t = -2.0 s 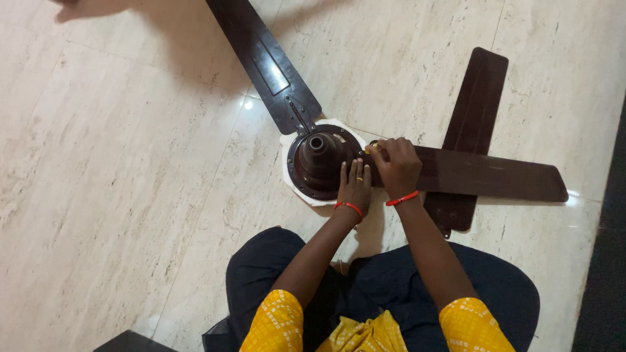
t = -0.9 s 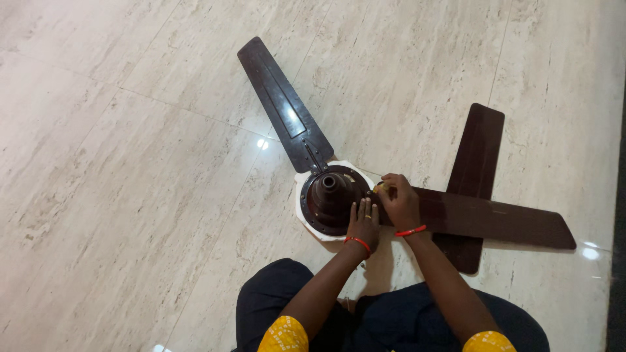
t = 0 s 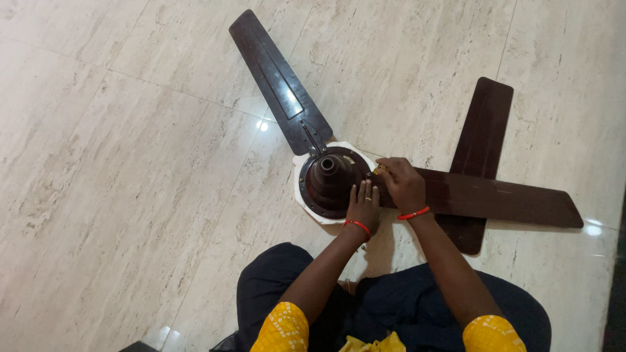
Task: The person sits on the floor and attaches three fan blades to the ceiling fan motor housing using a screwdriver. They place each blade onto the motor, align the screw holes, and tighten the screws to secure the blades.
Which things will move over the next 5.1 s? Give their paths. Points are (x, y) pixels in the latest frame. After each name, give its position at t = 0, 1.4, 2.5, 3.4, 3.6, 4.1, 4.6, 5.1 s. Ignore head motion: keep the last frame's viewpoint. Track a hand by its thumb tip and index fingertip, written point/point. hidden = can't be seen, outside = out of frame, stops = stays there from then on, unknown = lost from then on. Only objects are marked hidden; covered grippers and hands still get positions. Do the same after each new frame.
yellow-handled screwdriver: (379, 170) (375, 172) hidden (376, 172) (395, 189) (421, 216) (454, 202) (451, 200)
left hand: (376, 211)/(374, 187) (374, 211)/(374, 186) (381, 211)/(377, 183) (382, 211)/(377, 182) (380, 212)/(378, 183) (381, 228)/(381, 219) (359, 229)/(361, 221) (384, 225)/(382, 220)
right hand: (381, 169)/(380, 158) (373, 173)/(370, 159) (378, 169)/(381, 167) (382, 165)/(391, 169) (403, 194)/(410, 199) (429, 226)/(428, 213) (466, 217)/(461, 205) (464, 214)/(458, 203)

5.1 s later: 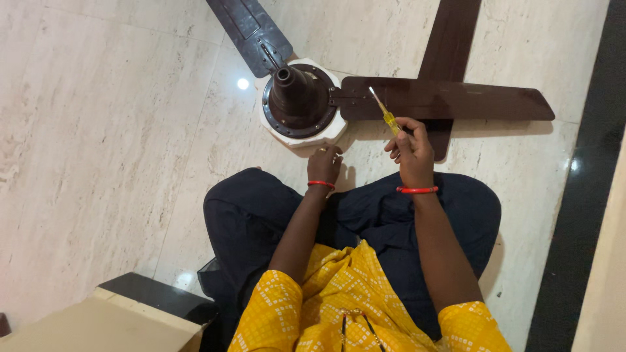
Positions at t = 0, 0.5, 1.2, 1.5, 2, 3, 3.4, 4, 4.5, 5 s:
yellow-handled screwdriver: (389, 119) (388, 129) (405, 133) (408, 133) (410, 130) (420, 127) (408, 151) (400, 132) stops
left hand: (341, 159)/(338, 153) (338, 160)/(340, 155) (342, 155)/(346, 149) (343, 154)/(346, 149) (343, 153)/(346, 148) (340, 143)/(338, 142) (328, 126)/(325, 120) (341, 101)/(347, 91) (337, 101)/(334, 98) (334, 99)/(335, 94)
right hand: (401, 131)/(398, 122) (403, 139)/(397, 130) (386, 134)/(387, 123) (392, 125)/(386, 121) (394, 123)/(391, 120) (404, 125)/(403, 119) (393, 149)/(389, 146) (383, 134)/(379, 132) stops

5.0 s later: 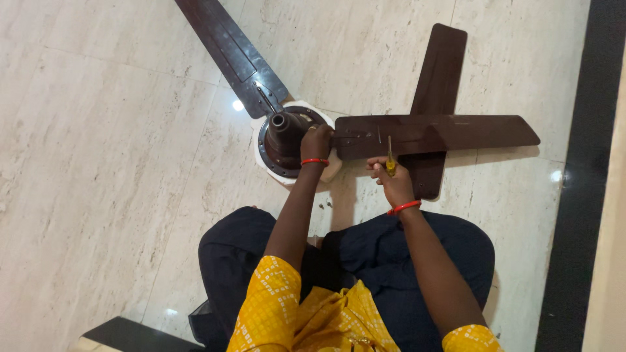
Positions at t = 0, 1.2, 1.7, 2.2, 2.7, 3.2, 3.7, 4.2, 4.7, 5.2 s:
yellow-handled screwdriver: (390, 163) (362, 188) (356, 166) (351, 167) (351, 175) (378, 177) (370, 175) stops
left hand: (330, 133)/(331, 129) (327, 164)/(326, 154) (329, 166)/(326, 155) (327, 165)/(326, 152) (326, 161)/(329, 157) (325, 150)/(326, 143) (324, 144)/(326, 143) (327, 150)/(332, 145) (324, 148)/(330, 142) (332, 148)/(333, 145)
right hand: (375, 163)/(370, 163) (365, 197)/(374, 184) (357, 173)/(358, 168) (353, 174)/(354, 169) (355, 179)/(359, 173) (385, 183)/(387, 175) (377, 181)/(377, 172) stops

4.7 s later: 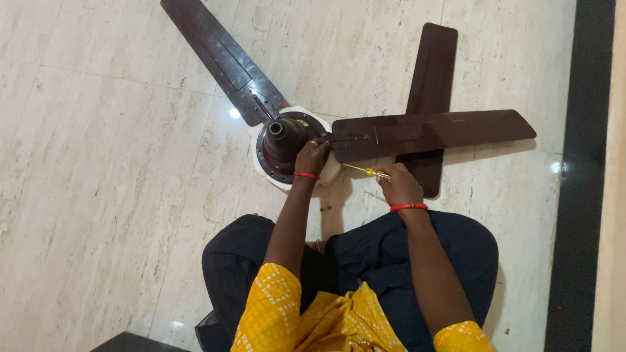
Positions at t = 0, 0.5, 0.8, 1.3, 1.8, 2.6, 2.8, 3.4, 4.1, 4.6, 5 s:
yellow-handled screwdriver: (370, 172) (370, 171) (370, 170) (368, 170) (355, 145) (344, 149) (343, 145) (341, 149) (342, 153) (342, 157) (338, 157)
left hand: (322, 149)/(328, 142) (330, 148)/(331, 145) (328, 146)/(331, 133) (329, 147)/(324, 124) (291, 164)/(277, 136) (294, 145)/(283, 120) (294, 145)/(283, 122) (291, 144)/(283, 124) (336, 158)/(339, 144) (342, 162)/(337, 151) (335, 158)/(338, 147)
right hand: (376, 178)/(375, 170) (377, 177)/(376, 170) (377, 176)/(376, 168) (376, 175)/(375, 168) (364, 152)/(364, 142) (353, 151)/(350, 135) (355, 150)/(351, 131) (351, 151)/(351, 129) (342, 158)/(348, 146) (336, 159)/(344, 152) (345, 161)/(338, 146)

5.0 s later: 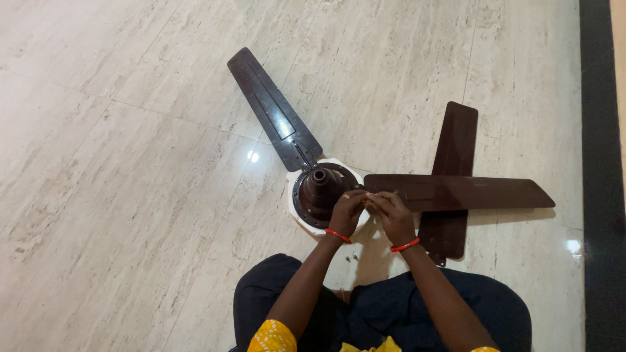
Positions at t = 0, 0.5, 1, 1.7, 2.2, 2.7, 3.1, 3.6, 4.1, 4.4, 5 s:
left hand: (363, 203)/(368, 193) (369, 211)/(367, 193) (364, 204)/(362, 183) (338, 189)/(341, 183) (347, 193)/(348, 188) (347, 195)/(349, 189) (347, 195)/(349, 189) (347, 193)/(349, 189) (349, 195)/(351, 190) stops
right hand: (374, 207)/(369, 192) (365, 207)/(373, 197) (368, 206)/(367, 196) (366, 201)/(376, 203) (366, 203)/(373, 193) (377, 198)/(375, 186) (374, 198)/(372, 188) (368, 203)/(370, 192) (371, 199)/(372, 186) (368, 200)/(370, 188) (357, 204)/(373, 203)

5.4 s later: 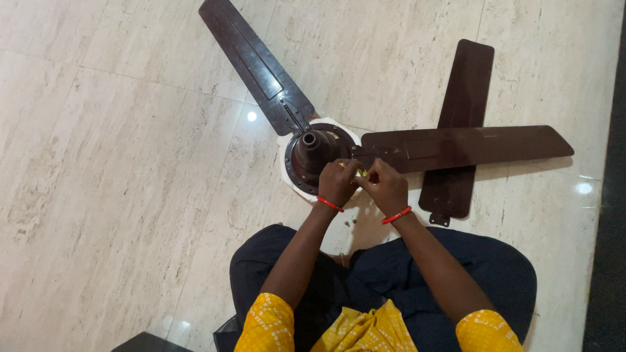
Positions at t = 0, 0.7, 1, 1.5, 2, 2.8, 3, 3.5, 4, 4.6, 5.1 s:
yellow-handled screwdriver: (363, 173) (367, 168) (365, 166) (365, 160) (368, 162) (363, 163) (375, 157) (368, 160) (378, 151) (369, 158) hidden
left hand: (365, 175)/(360, 167) (356, 167)/(361, 149) (348, 163)/(352, 149) (348, 163)/(354, 151) (349, 161)/(352, 152) (347, 159)/(350, 150) (347, 160)/(352, 150) (341, 152)/(344, 141) (333, 146)/(336, 134) stops
right hand: (356, 176)/(373, 177) (364, 174)/(372, 163) (363, 173)/(363, 161) (371, 167)/(369, 153) (368, 168)/(375, 163) (357, 170)/(365, 158) (373, 152)/(390, 153) (370, 164)/(381, 159) (382, 149)/(394, 136) (370, 160)/(382, 163) (368, 151)/(371, 146)

